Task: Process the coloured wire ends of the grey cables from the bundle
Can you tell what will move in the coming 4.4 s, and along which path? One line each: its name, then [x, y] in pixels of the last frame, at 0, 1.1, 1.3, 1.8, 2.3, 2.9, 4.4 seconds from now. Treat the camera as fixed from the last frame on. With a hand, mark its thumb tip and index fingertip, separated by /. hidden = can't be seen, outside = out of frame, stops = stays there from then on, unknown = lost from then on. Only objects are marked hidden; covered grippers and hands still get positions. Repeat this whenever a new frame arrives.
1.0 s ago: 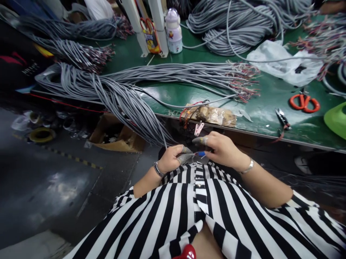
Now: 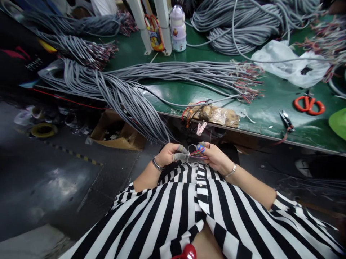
grey cable with coloured wire ends: [188, 155] [182, 152] [182, 151] [187, 160] [191, 160] [193, 137] [192, 142]
left hand: [187, 156]/[187, 155] [180, 153]/[180, 151] [179, 152]/[180, 151] [186, 159]/[186, 158] [188, 157]/[189, 156] [192, 137]/[192, 136] [191, 143]/[190, 142]
right hand: [196, 146]/[201, 150] [207, 137]/[207, 143] [201, 152]/[198, 151] [194, 160]/[191, 159] [213, 132]/[210, 139] [206, 119]/[201, 132] [203, 121]/[201, 133]

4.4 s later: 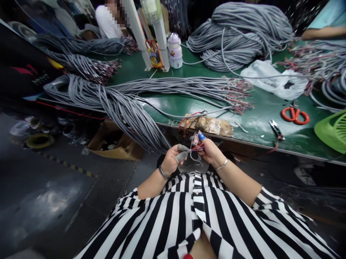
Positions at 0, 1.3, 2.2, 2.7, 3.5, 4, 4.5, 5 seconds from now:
grey cable with coloured wire ends: [189, 151] [186, 160] [192, 166] [191, 156] [192, 146] [194, 147] [193, 163] [191, 167]
left hand: [188, 152]/[187, 151] [185, 164]/[183, 162] [192, 168]/[193, 172] [190, 160]/[192, 159] [191, 148]/[192, 146] [193, 150]/[191, 151] [189, 167]/[192, 162] [186, 169]/[190, 165]
right hand: [199, 131]/[197, 142] [199, 159]/[193, 152] [198, 165]/[195, 166] [214, 142]/[214, 147] [200, 131]/[197, 141] [200, 129]/[195, 137] [206, 132]/[201, 143] [199, 155]/[201, 164]

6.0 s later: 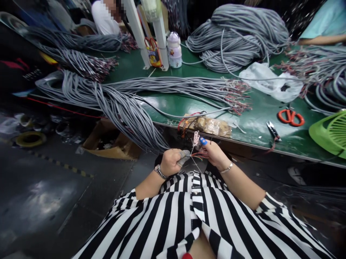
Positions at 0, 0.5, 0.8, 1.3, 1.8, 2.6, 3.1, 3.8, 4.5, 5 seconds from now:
grey cable with coloured wire ends: [190, 155] [191, 167] [177, 157] [184, 173] [181, 151] [191, 148] [187, 158] [186, 158] [191, 153] [185, 148]
left hand: [188, 158]/[190, 153] [187, 169]/[190, 168] [174, 162]/[180, 164] [177, 173]/[178, 176] [179, 156]/[180, 152] [188, 151]/[189, 149] [184, 162]/[186, 158] [182, 163]/[183, 159] [187, 155]/[188, 151] [183, 154]/[183, 149]
right hand: [201, 137]/[201, 147] [205, 144]/[212, 151] [211, 155]/[212, 156] [201, 169]/[203, 173] [205, 139]/[199, 151] [199, 128]/[194, 139] [206, 132]/[196, 142] [202, 136]/[195, 145] [202, 127]/[195, 138] [200, 128]/[194, 137]

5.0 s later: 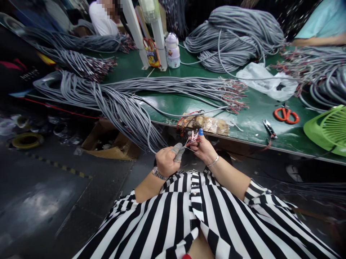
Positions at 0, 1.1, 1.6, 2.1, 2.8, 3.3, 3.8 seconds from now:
grey cable with coloured wire ends: [184, 147] [183, 165] [185, 164] [185, 156] hidden hidden hidden
grey cable with coloured wire ends: [212, 110] [212, 110] [212, 110] [212, 110] [228, 93] [227, 93] [183, 129]
left hand: [182, 152]/[182, 147] [180, 168]/[181, 165] [182, 168]/[182, 165] [186, 151]/[188, 144] [234, 93]/[229, 93] [232, 93]/[221, 96] [177, 130]/[180, 133]
right hand: [198, 127]/[193, 136] [199, 137]/[195, 145] [194, 155]/[193, 154] [219, 138]/[214, 142] [215, 147]/[211, 152] [211, 146]/[208, 149] unknown

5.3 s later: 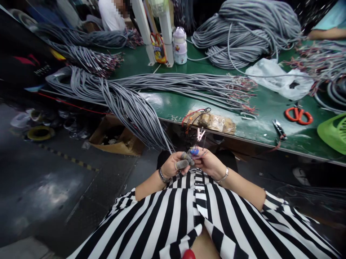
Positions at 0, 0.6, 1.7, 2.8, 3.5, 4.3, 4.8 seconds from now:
grey cable with coloured wire ends: [189, 158] [186, 147] [186, 150] [191, 146] [189, 160] [190, 164] [190, 163]
left hand: [187, 161]/[189, 163] [186, 151]/[184, 149] [187, 152]/[185, 150] [191, 150]/[190, 147] [190, 162]/[188, 162] [190, 167]/[188, 166] [191, 167]/[189, 166]
right hand: [191, 152]/[195, 156] [197, 159]/[196, 154] [199, 161]/[200, 164] [207, 131]/[204, 144] [200, 158]/[196, 160] [198, 158]/[194, 159] [198, 154]/[198, 156]

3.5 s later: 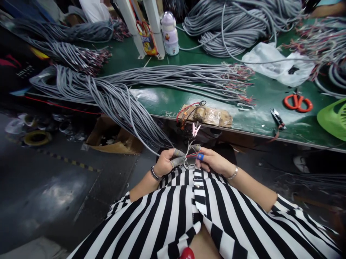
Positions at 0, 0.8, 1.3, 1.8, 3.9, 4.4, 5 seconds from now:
grey cable with coloured wire ends: [184, 158] [185, 161] [185, 160] [176, 154] [191, 141] [185, 158] [190, 139]
left hand: [186, 159]/[184, 159] [187, 164]/[185, 163] [187, 164]/[185, 163] [175, 158]/[176, 155] [191, 144]/[191, 144] [184, 158]/[186, 157] [189, 140]/[189, 140]

